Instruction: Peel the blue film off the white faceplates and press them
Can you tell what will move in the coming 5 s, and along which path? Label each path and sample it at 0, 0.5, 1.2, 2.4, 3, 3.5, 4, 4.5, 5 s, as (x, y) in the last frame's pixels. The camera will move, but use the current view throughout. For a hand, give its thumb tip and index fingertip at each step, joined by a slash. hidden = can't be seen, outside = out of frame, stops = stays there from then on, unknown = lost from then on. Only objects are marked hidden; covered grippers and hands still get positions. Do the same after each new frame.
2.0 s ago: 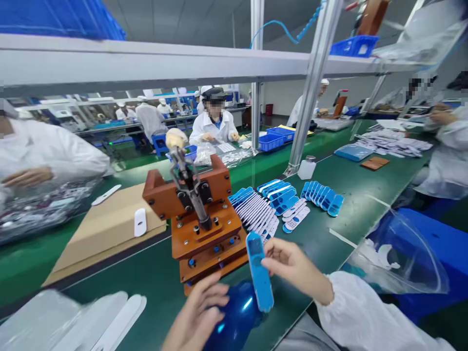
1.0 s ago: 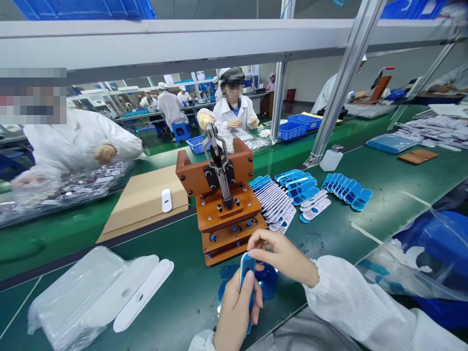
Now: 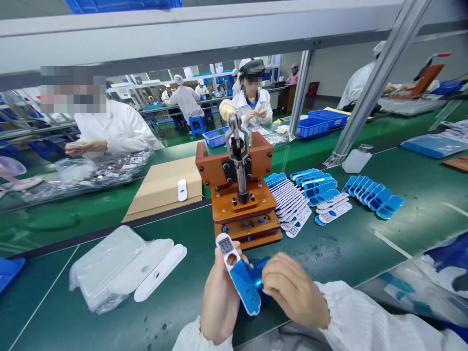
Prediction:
white faceplate with display window: (238, 274) (180, 264) (263, 238) (248, 226) (247, 227) (247, 227) hidden hidden hidden
white oval cover with hole: (160, 273) hidden hidden (161, 270) (158, 278) (249, 266) (253, 225) (245, 226) (248, 227)
blue protective film: (247, 286) (262, 269) hidden hidden hidden hidden hidden hidden hidden
left hand: (220, 246)/(237, 243) (153, 260)/(163, 247) (197, 193)/(192, 170) (159, 274)/(157, 274) (165, 278)/(154, 280) (247, 264)/(238, 270) (209, 235)/(212, 239) (219, 241)/(217, 228) (222, 243)/(225, 230)
right hand: (265, 284)/(268, 295) (278, 260)/(280, 262) (285, 242)/(280, 230) (270, 220)/(267, 209) (280, 226)/(275, 218) (264, 268)/(253, 245) (272, 225)/(270, 215) (261, 224)/(256, 213) (270, 226)/(264, 219)

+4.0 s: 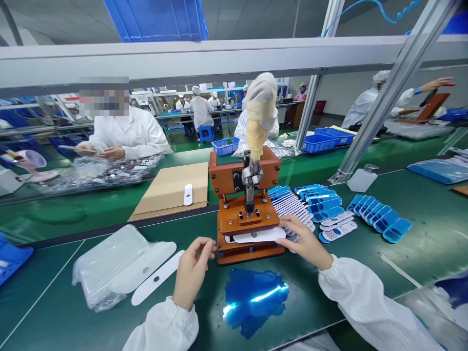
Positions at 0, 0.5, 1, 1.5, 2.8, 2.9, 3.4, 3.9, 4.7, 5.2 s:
white faceplate with display window: hidden hidden hidden hidden hidden hidden (295, 231) (272, 281) (262, 287) (264, 285)
white oval cover with hole: (257, 235) (249, 235) (252, 236) (248, 234) (191, 191) (188, 189) (192, 193) stops
blue protective film: hidden hidden hidden hidden hidden hidden hidden (272, 281) (262, 287) (264, 285)
press lever with padded handle: (260, 110) (260, 110) (260, 110) (259, 107) (247, 123) stops
left hand: (214, 240)/(217, 245) (223, 248)/(222, 234) (226, 250)/(229, 237) (213, 249)/(211, 236) unknown
right hand: (276, 237)/(275, 227) (265, 234)/(261, 223) (275, 237)/(269, 230) (286, 136)/(272, 110) (325, 246)/(320, 244) (317, 244)/(309, 240) (299, 228)/(298, 231) (279, 258)/(278, 252) (264, 248)/(266, 248) (265, 249)/(270, 252)

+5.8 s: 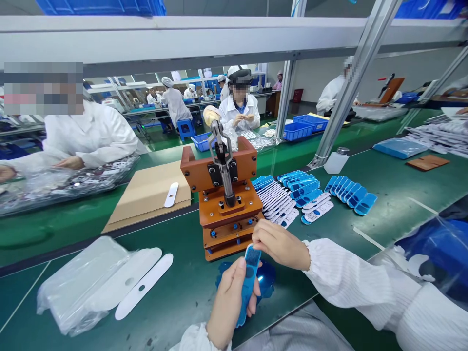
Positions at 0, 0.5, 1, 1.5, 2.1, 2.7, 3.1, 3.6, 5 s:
white faceplate with display window: (248, 284) (247, 285) (197, 272) (198, 270) (248, 233) (235, 230) (237, 230) (234, 230) hidden
white oval cover with hole: (144, 286) (144, 286) (144, 286) (144, 286) hidden hidden (146, 285) (189, 291) (235, 230)
blue protective film: (248, 284) (247, 289) (224, 299) (252, 269) hidden hidden hidden hidden hidden
left hand: (244, 254)/(259, 281) (241, 254)/(259, 280) (180, 263)/(194, 251) (185, 270)/(184, 253) (164, 160)/(162, 137) (171, 218)/(169, 202) (154, 280)/(147, 282) (199, 286)/(199, 285) (212, 251)/(214, 235)
right hand: (254, 247)/(257, 248) (260, 257)/(260, 256) (257, 318)/(260, 320) (264, 260)/(265, 256) (267, 236)/(264, 227) (251, 226)/(247, 213) (255, 223)/(252, 212) (257, 272)/(249, 248) (258, 229)/(253, 222)

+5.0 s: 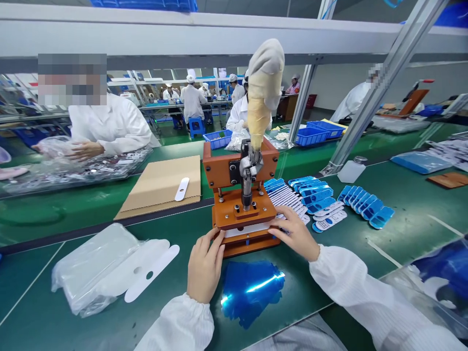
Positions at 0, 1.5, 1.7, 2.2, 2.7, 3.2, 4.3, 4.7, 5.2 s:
white faceplate with display window: hidden hidden hidden (292, 223) (302, 226) (268, 279) (257, 273) (256, 291) (248, 277)
white oval cover with hole: (246, 229) (218, 247) (162, 244) (182, 188) stops
blue protective film: hidden hidden hidden hidden (302, 226) (269, 279) (257, 273) (257, 291) (250, 285)
left hand: (221, 247)/(224, 231) (210, 248)/(211, 258) (167, 233)/(167, 246) (192, 218)/(190, 215) (223, 257)/(226, 252) (270, 257)/(275, 259) (261, 260)/(267, 275) (255, 252)/(272, 287) (237, 246)/(253, 250)
right hand: (268, 230)/(264, 223) (306, 175)/(299, 163) (327, 213)/(321, 209) (309, 224)/(302, 220) (303, 224)/(301, 223) (266, 241)/(257, 244) (264, 246)/(268, 249) (268, 248)/(267, 253) (265, 264)/(265, 273)

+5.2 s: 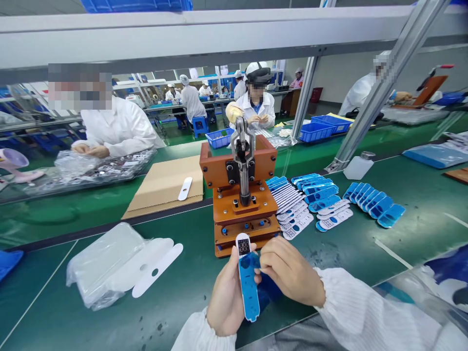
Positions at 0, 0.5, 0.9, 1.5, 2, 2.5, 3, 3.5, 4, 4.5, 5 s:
white faceplate with display window: (248, 277) (183, 258) (224, 260) (255, 226) (246, 228) (248, 229) (247, 228) (247, 228) (247, 228) (247, 228) hidden
white oval cover with hole: (157, 270) (157, 270) (157, 270) (157, 270) (157, 270) (163, 271) (164, 271) (173, 285) (242, 286) (258, 240) (246, 229)
blue protective film: (249, 285) (245, 272) hidden hidden hidden hidden hidden hidden hidden hidden hidden
press lever with padded handle: (235, 113) (235, 113) (235, 113) (235, 109) (250, 89) stops
left hand: (237, 246)/(253, 250) (155, 254)/(173, 241) (206, 256)/(200, 242) (224, 88)/(234, 86) (176, 217)/(183, 204) (161, 272)/(160, 269) (166, 274)/(168, 262) (177, 288)/(176, 280) (248, 289)/(238, 296) (221, 243)/(219, 261) (214, 241)/(218, 232)
right hand: (264, 264)/(264, 273) (284, 281)/(282, 291) (271, 280)/(271, 250) (274, 230)/(273, 222) (262, 225)/(258, 212) (273, 224)/(271, 216) (286, 231)/(281, 227) (286, 237)/(280, 232) (264, 285)/(253, 260) (274, 242)/(270, 229) (260, 228)/(258, 212)

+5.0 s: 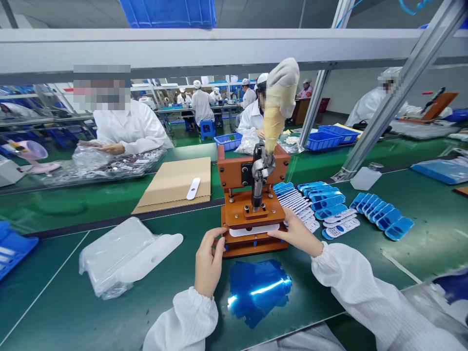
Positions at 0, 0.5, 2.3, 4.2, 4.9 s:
white faceplate with display window: hidden hidden (303, 233) (310, 244) (261, 295)
press lever with padded handle: (279, 99) (279, 99) (250, 120) stops
left hand: (223, 238)/(226, 231) (229, 243)/(230, 230) (238, 233)/(239, 227) unknown
right hand: (268, 230)/(266, 214) (268, 230)/(266, 212) (247, 99)/(246, 107) (307, 252)/(297, 238) (268, 262)/(260, 248)

